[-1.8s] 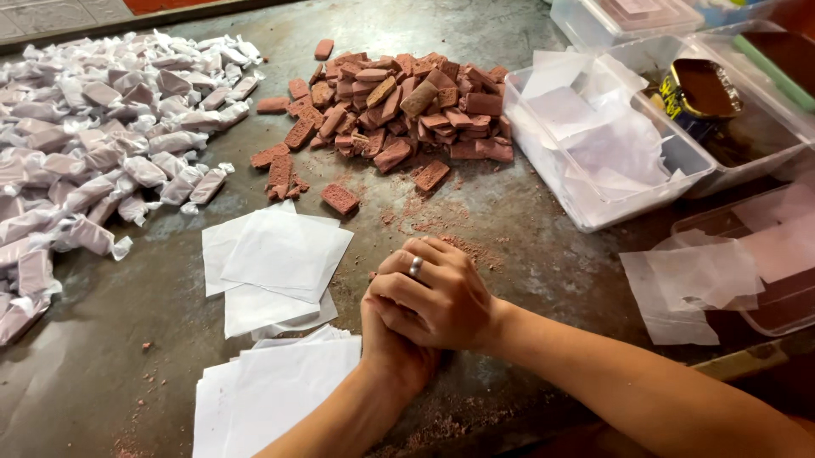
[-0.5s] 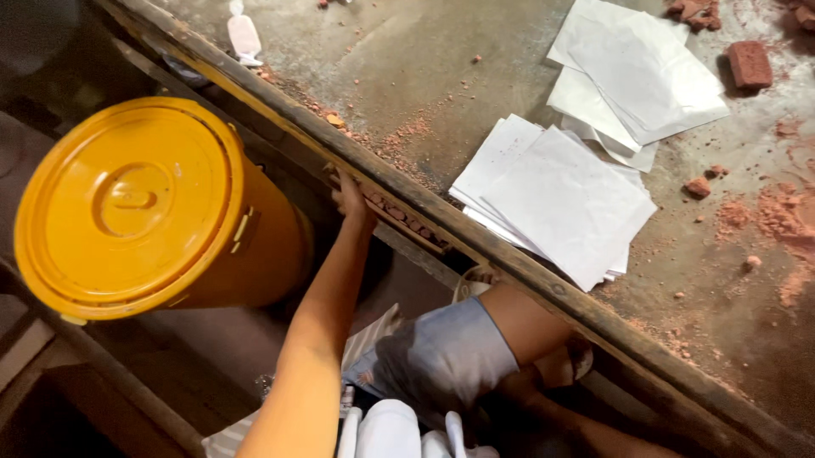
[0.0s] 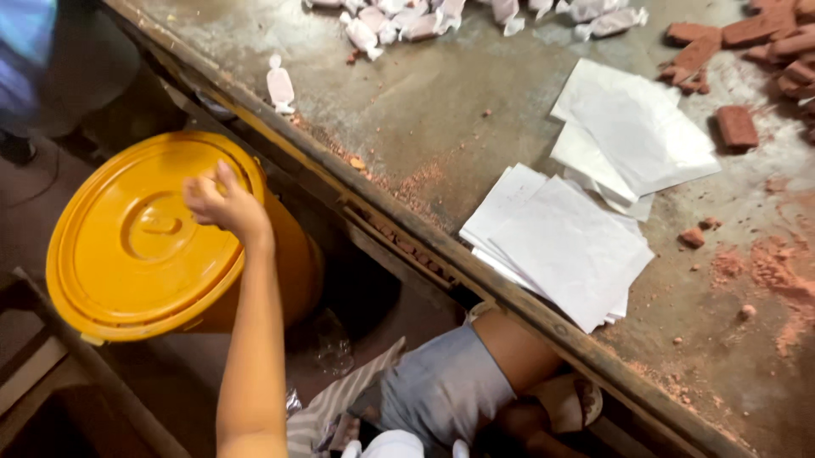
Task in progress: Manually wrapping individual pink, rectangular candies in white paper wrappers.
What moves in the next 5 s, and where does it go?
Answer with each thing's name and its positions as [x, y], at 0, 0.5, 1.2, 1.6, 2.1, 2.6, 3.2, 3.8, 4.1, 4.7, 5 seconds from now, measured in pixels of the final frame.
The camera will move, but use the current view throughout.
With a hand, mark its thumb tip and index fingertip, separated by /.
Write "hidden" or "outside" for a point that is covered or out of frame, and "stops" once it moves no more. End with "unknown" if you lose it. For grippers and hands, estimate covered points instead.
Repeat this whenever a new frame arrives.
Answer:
pink rectangular candy: [736, 127] [736, 127] [736, 127] [761, 134] hidden hidden outside outside [799, 195] [771, 190] [792, 176]
white paper wrapper: [647, 137] [647, 137] [660, 163] [654, 169] [730, 169] [762, 177] [745, 141] [736, 154] [740, 161] [776, 182] [801, 182]
left hand: [234, 170]/[231, 164] outside [674, 129]/[644, 91] [628, 142]/[630, 132] [738, 141]/[729, 113] [724, 147]/[713, 66] [741, 96]/[725, 95] [716, 142]/[744, 129] [759, 160]/[771, 168] [806, 167]/[810, 170] [797, 163]/[810, 172]

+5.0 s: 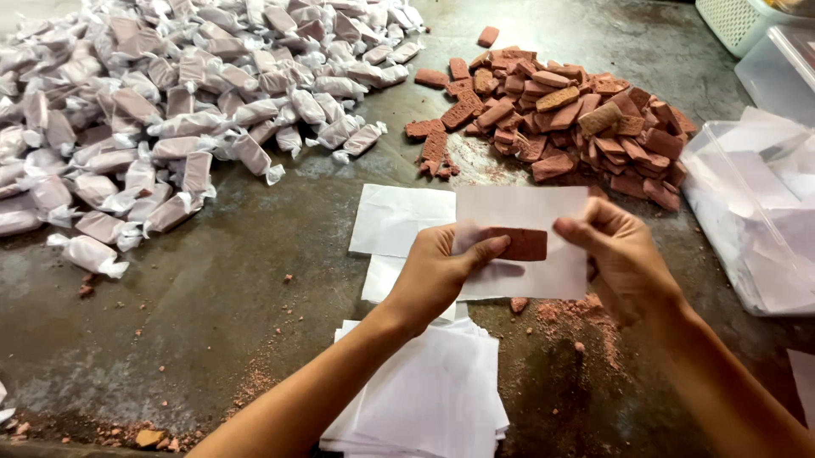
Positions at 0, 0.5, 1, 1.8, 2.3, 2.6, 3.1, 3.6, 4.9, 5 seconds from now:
pink rectangular candy: [514, 244] [533, 235] [524, 248] [556, 219] [530, 246] [509, 225] [522, 250] [543, 244] [275, 179] [275, 179]
white paper wrapper: [522, 239] [536, 229] [541, 231] [559, 211] [531, 228] [521, 218] [523, 244] [552, 240] [275, 179] [275, 179]
pink rectangular candy: [593, 197] [593, 197] [593, 197] [593, 197] [593, 197] [593, 197] [593, 197] [593, 197] [594, 183] [575, 177]
white paper wrapper: hidden hidden hidden hidden hidden hidden hidden [499, 256] [479, 235] [482, 234]
left hand: [511, 242]/[522, 235] [452, 200]/[457, 166] [531, 262]/[505, 202] [514, 262]/[476, 189] [539, 269]/[530, 258] [513, 232]/[485, 236] [514, 259]/[466, 176] [525, 261]/[519, 251] [445, 229]/[434, 223] [461, 223]/[445, 224]
right hand: [559, 226]/[565, 222] [553, 238]/[549, 231] [527, 258]/[521, 248] [564, 220]/[554, 210] [531, 257]/[526, 242] [535, 261]/[554, 219] [532, 273]/[540, 189] [554, 254]/[559, 248] [601, 192]/[599, 188] [580, 209]/[586, 165]

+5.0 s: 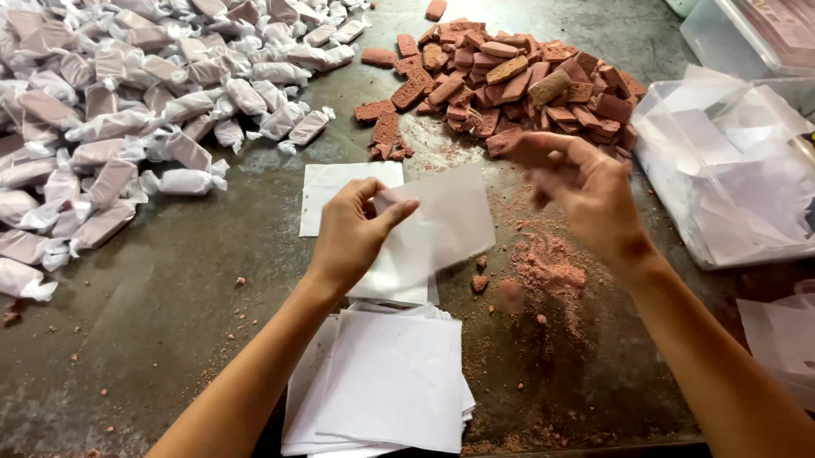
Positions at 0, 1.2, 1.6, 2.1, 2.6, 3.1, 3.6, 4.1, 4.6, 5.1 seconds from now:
pink rectangular candy: [525, 150] [502, 181] [497, 184] [516, 173] [513, 182] [481, 207] [470, 221] [484, 214] [482, 223] [488, 220]
white paper wrapper: [439, 216] [470, 212] [494, 215] [500, 210] [477, 216] [468, 209] [472, 221] [484, 218] stops
left hand: [416, 208]/[401, 209] [383, 163]/[359, 227] [445, 204]/[420, 173] [421, 194]/[414, 203] [445, 217]/[456, 212] [452, 218]/[440, 194] [452, 214]/[444, 186] [458, 243]/[463, 198] [466, 232]/[428, 174] [466, 235]/[468, 210]
right hand: [531, 182]/[534, 137] [523, 192]/[524, 186] [519, 190]/[522, 181] [536, 184]/[545, 171] [538, 192]/[548, 178] [505, 223]/[512, 202] [495, 232]/[482, 204] [513, 225]/[501, 206] [497, 234]/[493, 217] [519, 214]/[516, 208]

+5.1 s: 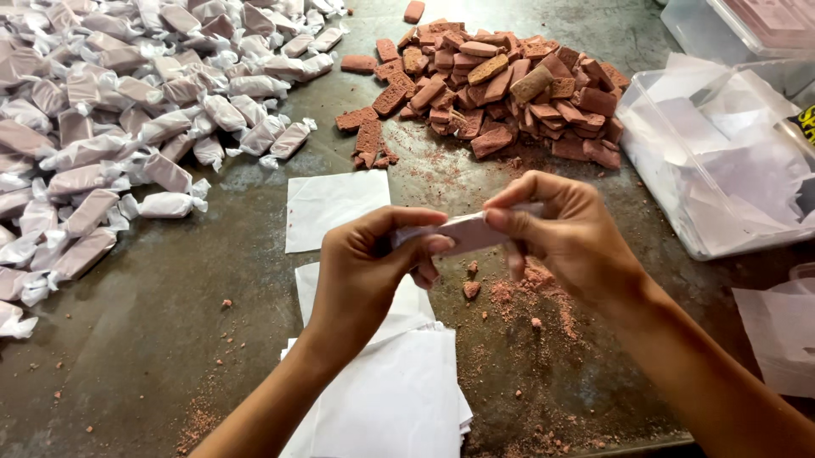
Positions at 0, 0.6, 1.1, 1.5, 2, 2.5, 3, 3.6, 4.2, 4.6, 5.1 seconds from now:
pink rectangular candy: [466, 233] [477, 248] hidden hidden hidden hidden hidden hidden hidden hidden hidden
white paper wrapper: [466, 233] [477, 248] hidden hidden hidden hidden hidden hidden hidden hidden hidden
pink rectangular candy: [601, 154] [601, 154] [593, 157] [522, 171] [445, 269] [449, 243] [480, 212] [469, 232] [483, 217] [472, 243] [457, 245]
white paper wrapper: hidden [364, 260] [367, 271] [404, 236] [429, 264] [450, 247] [482, 199] [476, 213] [485, 206] [470, 226] [454, 228]
left hand: [447, 248]/[447, 221] [449, 264]/[454, 262] [336, 269]/[328, 264] [381, 222]/[366, 222] [442, 267]/[433, 207] [439, 253]/[422, 187] [422, 245]/[411, 161] [456, 261]/[433, 233] [358, 207]/[359, 156] [456, 261]/[450, 249] [449, 240]/[409, 207]
right hand: [500, 221]/[497, 215] [489, 217]/[489, 214] [596, 171]/[605, 155] [540, 189]/[535, 170] [466, 271]/[440, 204] [473, 247]/[461, 230] [508, 222]/[489, 216] [494, 239]/[476, 241] [507, 225]/[506, 220] [486, 248]/[473, 239] [473, 254]/[506, 138]

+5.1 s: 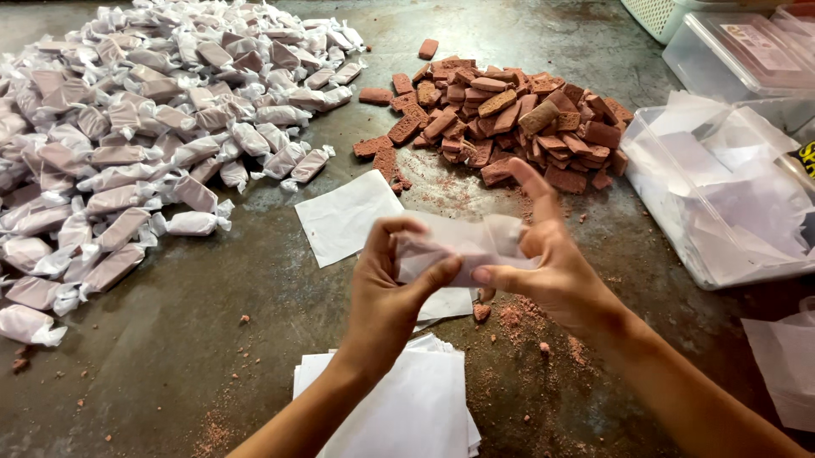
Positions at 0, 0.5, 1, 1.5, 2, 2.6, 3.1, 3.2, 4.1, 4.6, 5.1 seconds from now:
pink rectangular candy: [463, 267] [474, 273] [485, 252] [500, 288] [230, 173] stops
white paper wrapper: [461, 252] [474, 273] [485, 252] [500, 288] [230, 173] stops
pink rectangular candy: [565, 179] [565, 179] [565, 179] [565, 179] [566, 184] [453, 268] [483, 228] [468, 240] [462, 267] [433, 255] [452, 260]
white paper wrapper: [443, 302] [443, 302] [443, 302] [443, 302] [410, 269] [435, 278] [376, 288] [379, 265] [436, 259] [432, 249] [446, 260]
white paper wrapper: hidden hidden hidden hidden [437, 306] [442, 251] [469, 229] [451, 230] stops
left hand: [456, 263]/[419, 231] [464, 280]/[467, 269] [459, 289]/[466, 234] [488, 321]/[463, 314] [396, 259]/[372, 253] [428, 264]/[399, 190] [374, 227]/[368, 220] [365, 217]/[367, 203] [419, 241]/[394, 185] [427, 253]/[404, 200] [449, 269]/[426, 211]
right hand: [479, 277]/[510, 170] [494, 270]/[484, 242] [507, 238]/[492, 237] [485, 260]/[509, 252] [566, 209]/[573, 187] [486, 251]/[474, 254] [509, 229]/[505, 226] [493, 235]/[487, 235] [493, 258]/[484, 257] [491, 265]/[475, 212] [476, 278]/[471, 268]

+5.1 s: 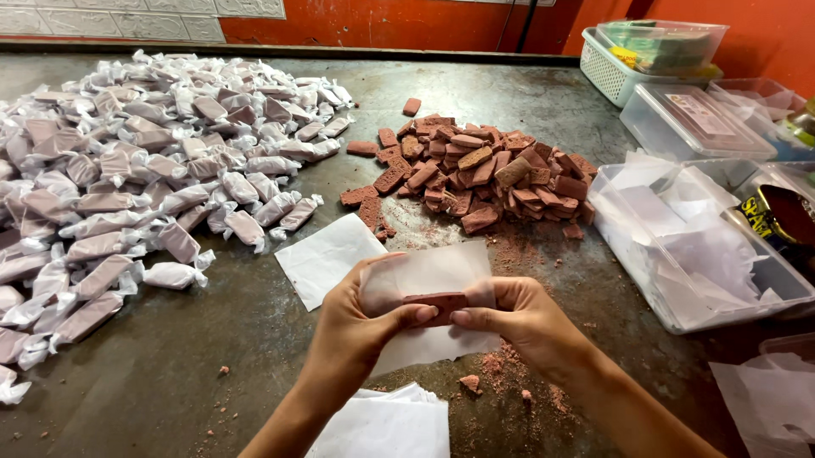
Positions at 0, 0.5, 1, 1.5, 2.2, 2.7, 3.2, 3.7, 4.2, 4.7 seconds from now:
pink rectangular candy: [436, 307] [436, 311] [437, 315] [460, 293] [446, 304] [438, 310] [454, 302] [462, 297] [215, 45] hidden
white paper wrapper: [430, 305] [439, 310] [441, 315] [457, 293] [446, 294] [447, 295] [460, 299] [461, 296] [202, 46] hidden
white paper wrapper: [442, 284] [442, 284] [442, 284] [442, 284] [442, 284] [442, 284] [442, 284] [442, 284] [442, 284] [424, 290]
left hand: [433, 315]/[411, 260] [435, 319]/[423, 258] [434, 323]/[423, 257] [401, 286]/[395, 243] [439, 317]/[422, 317] [437, 304]/[416, 304] [440, 323]/[445, 300] [440, 313]/[436, 333] [377, 269]/[370, 237] [396, 299]/[368, 254]
right hand: [458, 323]/[453, 313] [456, 327]/[443, 312] [463, 319]/[470, 311] [488, 294]/[485, 285] [469, 310]/[458, 291] [456, 327]/[469, 229] [472, 316]/[474, 296] [500, 276]/[503, 284] [528, 233]/[522, 225] [545, 227]/[555, 198]

